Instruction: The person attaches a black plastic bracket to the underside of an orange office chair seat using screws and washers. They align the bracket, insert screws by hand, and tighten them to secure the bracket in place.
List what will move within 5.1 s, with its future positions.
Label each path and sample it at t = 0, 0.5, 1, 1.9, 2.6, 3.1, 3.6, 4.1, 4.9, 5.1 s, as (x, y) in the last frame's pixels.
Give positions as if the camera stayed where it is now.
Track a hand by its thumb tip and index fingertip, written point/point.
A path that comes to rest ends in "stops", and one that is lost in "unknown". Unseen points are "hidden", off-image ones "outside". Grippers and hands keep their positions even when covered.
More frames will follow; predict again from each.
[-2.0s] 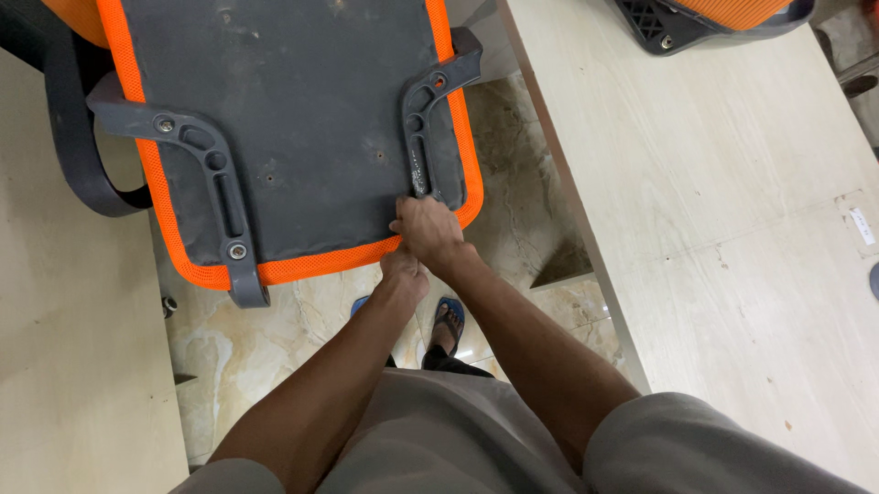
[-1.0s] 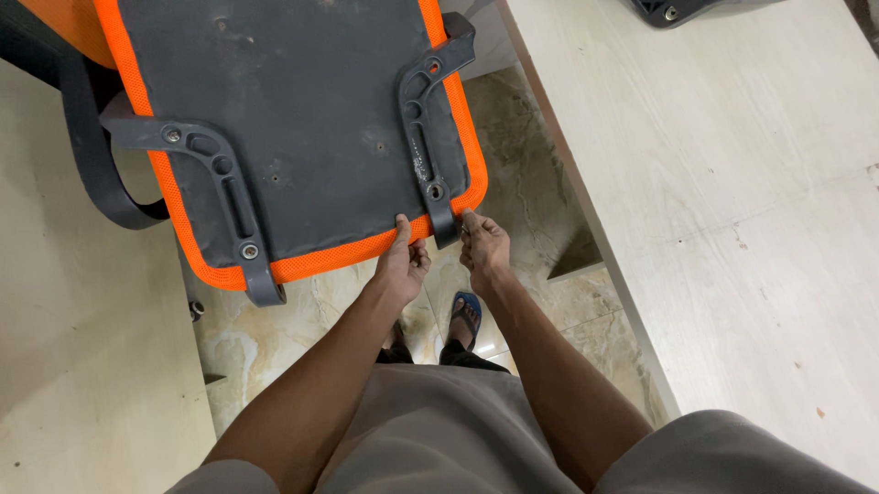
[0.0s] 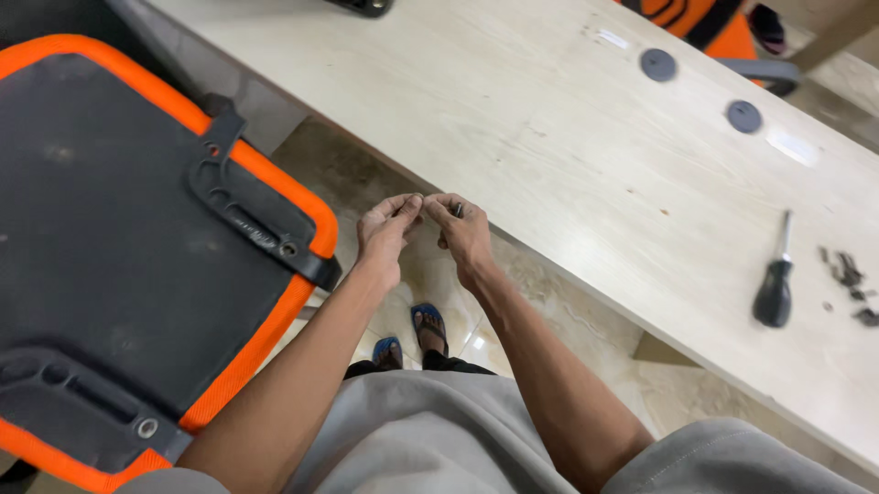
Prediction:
dark metal screw: (457, 209) hidden hidden hidden hidden hidden (616, 184) (500, 203) (400, 200) (407, 166)
larger metal washer: (423, 200) (592, 202) (790, 278) (812, 270) (800, 270) (800, 270) (800, 270) (800, 270) hidden hidden
small metal washer: (828, 306) (828, 306) (828, 306) hidden (846, 219) (727, 169) (590, 190) (498, 206) hidden hidden
left hand: (417, 200)/(418, 201) (594, 208)/(594, 209) (776, 245)/(772, 254) (813, 230)/(808, 237) (818, 208)/(809, 211) (733, 171)/(718, 171) (588, 186)/(580, 180) (492, 202)/(491, 194) (393, 192)/(393, 185) (403, 167)/(400, 158)
right hand: (429, 201)/(426, 208) (611, 204)/(602, 209) (826, 283)/(808, 288) (857, 269)/(850, 270) (856, 220)/(840, 225) (735, 166)/(716, 175) (608, 192)/(597, 183) (507, 211)/(504, 210) (403, 198)/(407, 203) (412, 166)/(413, 166)

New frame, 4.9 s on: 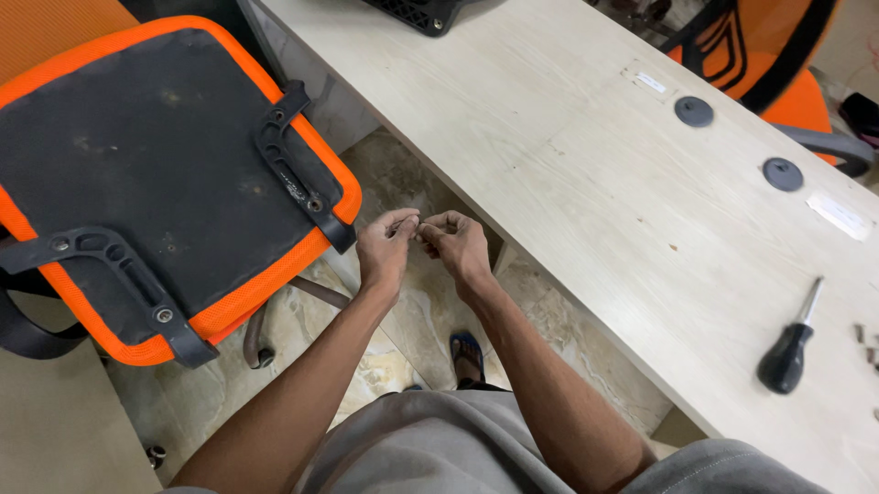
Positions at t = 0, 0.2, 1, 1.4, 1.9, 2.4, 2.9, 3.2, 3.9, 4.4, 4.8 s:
black plastic bracket with white scuff marks: (273, 155) (273, 155) (273, 155) (273, 155) (273, 155) (369, 44) (355, 62) (354, 58) (352, 66) stops
orange chair seat with black underside: (165, 185) (165, 185) (165, 185) (165, 185) (165, 185) (265, 127) (252, 141) (258, 142) (256, 150) stops
dark metal screw: (419, 226) (432, 198) (433, 115) (412, 106) (402, 100) (437, 138) (430, 150) (430, 151) (389, 113) (381, 120) (378, 120)
left hand: (414, 218)/(416, 211) (429, 197)/(428, 190) (431, 121)/(436, 115) (406, 108)/(415, 104) (385, 126)/(394, 128) (403, 138)/(399, 167) (381, 142)/(374, 173) (386, 140)/(370, 160) (384, 146)/(373, 169) stops
right hand: (421, 224)/(424, 230) (436, 198)/(438, 198) (437, 110)/(438, 113) (411, 103)/(417, 108) (409, 103)/(411, 108) (440, 137)/(436, 138) (430, 136)/(426, 138) (432, 139)/(427, 141) (401, 105)/(397, 110) (383, 114)/(384, 120) (380, 117)/(384, 119)

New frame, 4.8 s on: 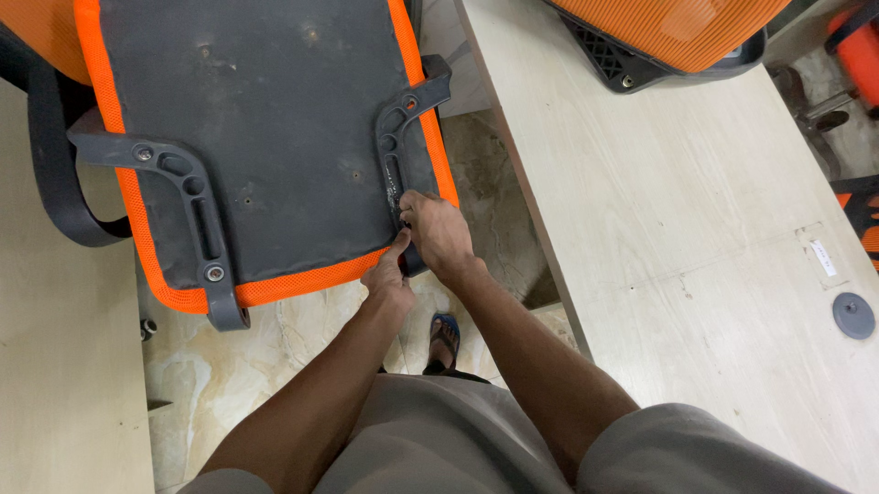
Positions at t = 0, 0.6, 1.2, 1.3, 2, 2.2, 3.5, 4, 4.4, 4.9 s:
right hand: (407, 216)/(412, 217) (398, 213)/(416, 217) (405, 222)/(400, 219) (404, 220)/(403, 220) (402, 225)/(412, 220) (402, 228)/(401, 206) (407, 226)/(401, 216) (395, 225)/(419, 223) (416, 232)/(411, 216) (414, 227)/(408, 214)

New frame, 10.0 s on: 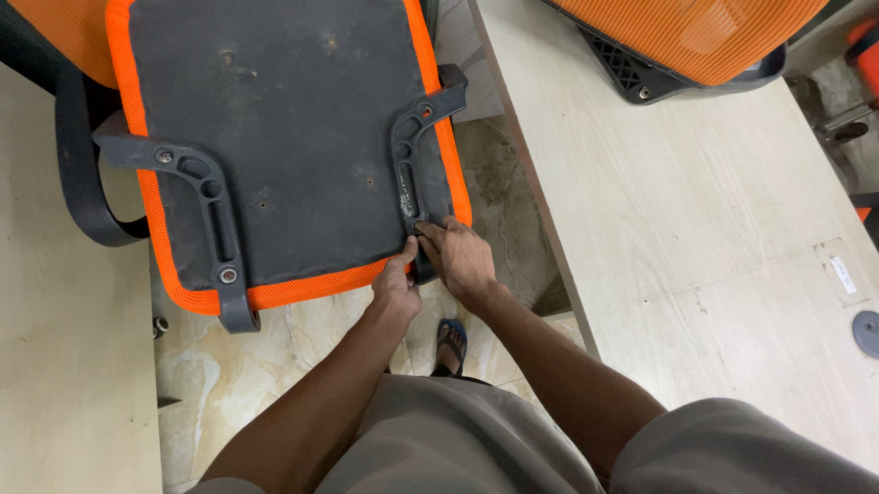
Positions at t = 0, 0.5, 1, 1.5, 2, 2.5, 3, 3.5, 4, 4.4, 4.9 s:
black plastic bracket with white scuff marks: (402, 152) (404, 153) (403, 154) (410, 156) (411, 152) (413, 147) (410, 147) (403, 153) (411, 149) (411, 141) (415, 137)
orange chair seat with black underside: (291, 139) (294, 138) (294, 140) (300, 139) (299, 137) (305, 133) (300, 129) (295, 132) (304, 127) stops
dark metal screw: (418, 225) (417, 228) (434, 232) (443, 229) (445, 226) (446, 223) (447, 245) (448, 264) (449, 281) (450, 277) (444, 287)
left hand: (412, 239)/(406, 248) (412, 240)/(407, 247) (413, 241)/(407, 248) (426, 239)/(428, 243) (426, 236)/(427, 243) (423, 233)/(423, 241) (423, 231)/(410, 235) (417, 234)/(404, 233) (421, 227)/(416, 233) (422, 220)/(418, 226) (394, 219)/(409, 236)
right hand: (424, 241)/(424, 226) (417, 233)/(420, 233) (436, 232)/(439, 234) (446, 226)/(441, 233) (446, 228)/(435, 227) (443, 228)/(439, 216) (472, 224)/(477, 224) (465, 231)/(464, 228) (458, 275)/(453, 278) (459, 263)/(456, 275) (449, 271)/(448, 273)

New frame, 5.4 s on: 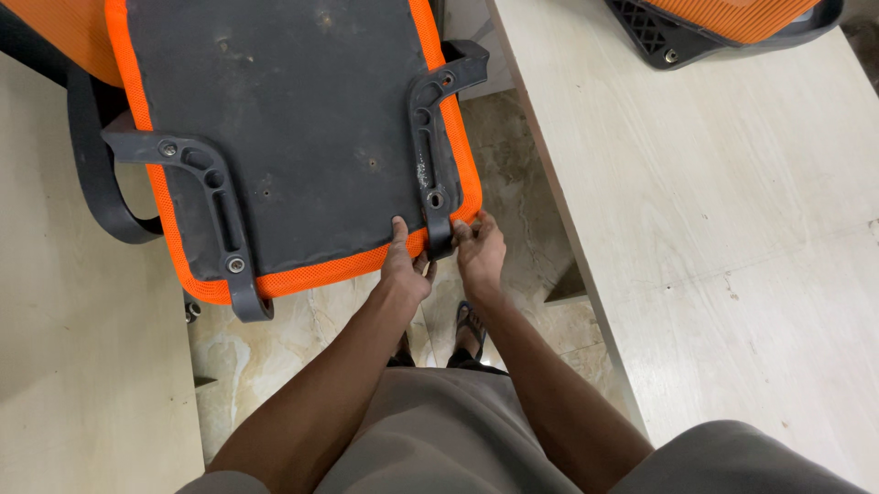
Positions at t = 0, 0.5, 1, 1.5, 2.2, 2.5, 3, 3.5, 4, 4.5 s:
black plastic bracket with white scuff marks: (422, 122) (423, 127) (409, 131) (402, 131) (402, 129) (400, 123) (396, 122) (400, 125) (396, 128) (403, 135)
left hand: (396, 217)/(410, 235) (401, 221)/(412, 231) (416, 227)/(420, 231) (413, 225)/(422, 227) (413, 218)/(415, 226) (412, 212)/(416, 223) (412, 210)/(418, 221) (414, 213)/(419, 224) (414, 215)/(410, 224) (420, 221)/(421, 224)
right hand: (459, 222)/(478, 210) (445, 207)/(444, 180) (440, 216)/(434, 184) (439, 209)/(434, 180) (467, 227)/(457, 244) (465, 245)/(438, 266) (468, 223)/(447, 259) (467, 227)/(444, 259) (490, 241)/(483, 246) (454, 205)/(447, 199)

